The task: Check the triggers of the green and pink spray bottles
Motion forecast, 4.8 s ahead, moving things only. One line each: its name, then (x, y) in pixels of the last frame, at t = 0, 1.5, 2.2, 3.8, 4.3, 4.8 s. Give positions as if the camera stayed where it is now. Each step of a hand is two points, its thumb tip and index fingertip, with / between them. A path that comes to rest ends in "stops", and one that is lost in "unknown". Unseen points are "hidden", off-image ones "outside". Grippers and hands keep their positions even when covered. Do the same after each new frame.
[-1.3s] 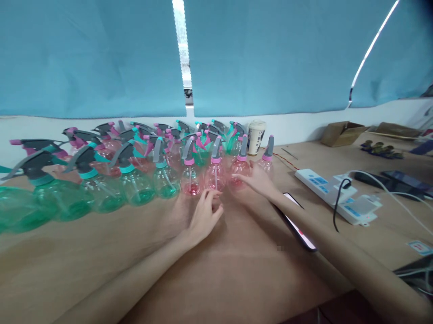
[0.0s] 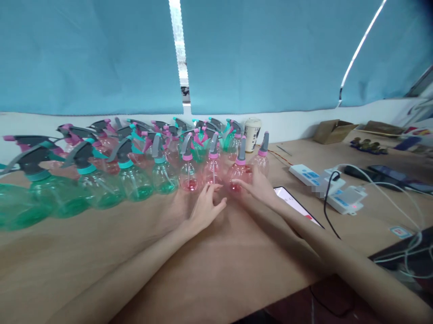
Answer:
left hand: (224, 199)/(224, 189) (181, 203)/(189, 185) (181, 207)/(186, 203) (184, 203)/(188, 196) (182, 206)/(185, 200) (184, 205)/(187, 197)

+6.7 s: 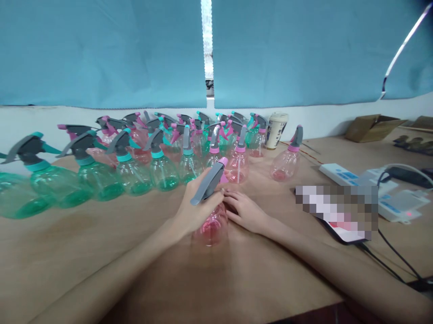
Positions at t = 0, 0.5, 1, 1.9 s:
right hand: (223, 211)/(219, 200) (223, 212)/(219, 200) (225, 206)/(225, 193) (226, 204)/(231, 193)

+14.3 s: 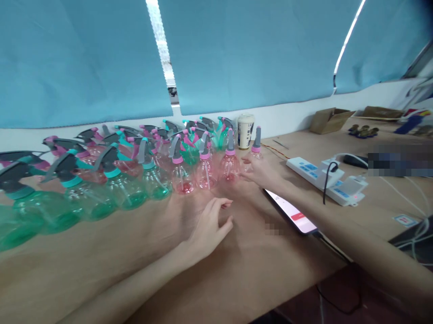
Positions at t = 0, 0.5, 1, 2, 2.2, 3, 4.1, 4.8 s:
pink spray bottle with grey head: (254, 157) (258, 160) (262, 164) (160, 232) stops
left hand: (227, 218)/(231, 207) (234, 209)/(236, 202) (231, 204)/(229, 196) (161, 207)/(170, 196) (163, 207)/(171, 197) (166, 211)/(168, 207) (166, 211)/(162, 209) (166, 210)/(167, 205)

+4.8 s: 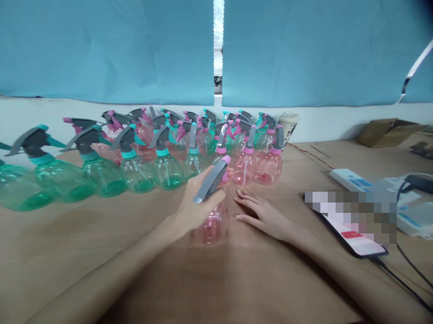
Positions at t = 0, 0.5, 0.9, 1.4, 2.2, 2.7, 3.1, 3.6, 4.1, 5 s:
pink spray bottle with grey head: (210, 214) (209, 215) (209, 216) (212, 214) (215, 249) (222, 275) (217, 274) (208, 225) (211, 216) (209, 216)
left hand: (218, 192)/(221, 187) (217, 191)/(220, 189) (217, 190)/(223, 185) (218, 188)/(224, 169) (220, 217)/(226, 195) (229, 238)/(230, 209) (224, 242)/(233, 217) (213, 198)/(217, 187) (217, 192)/(224, 183) (214, 194)/(221, 179)

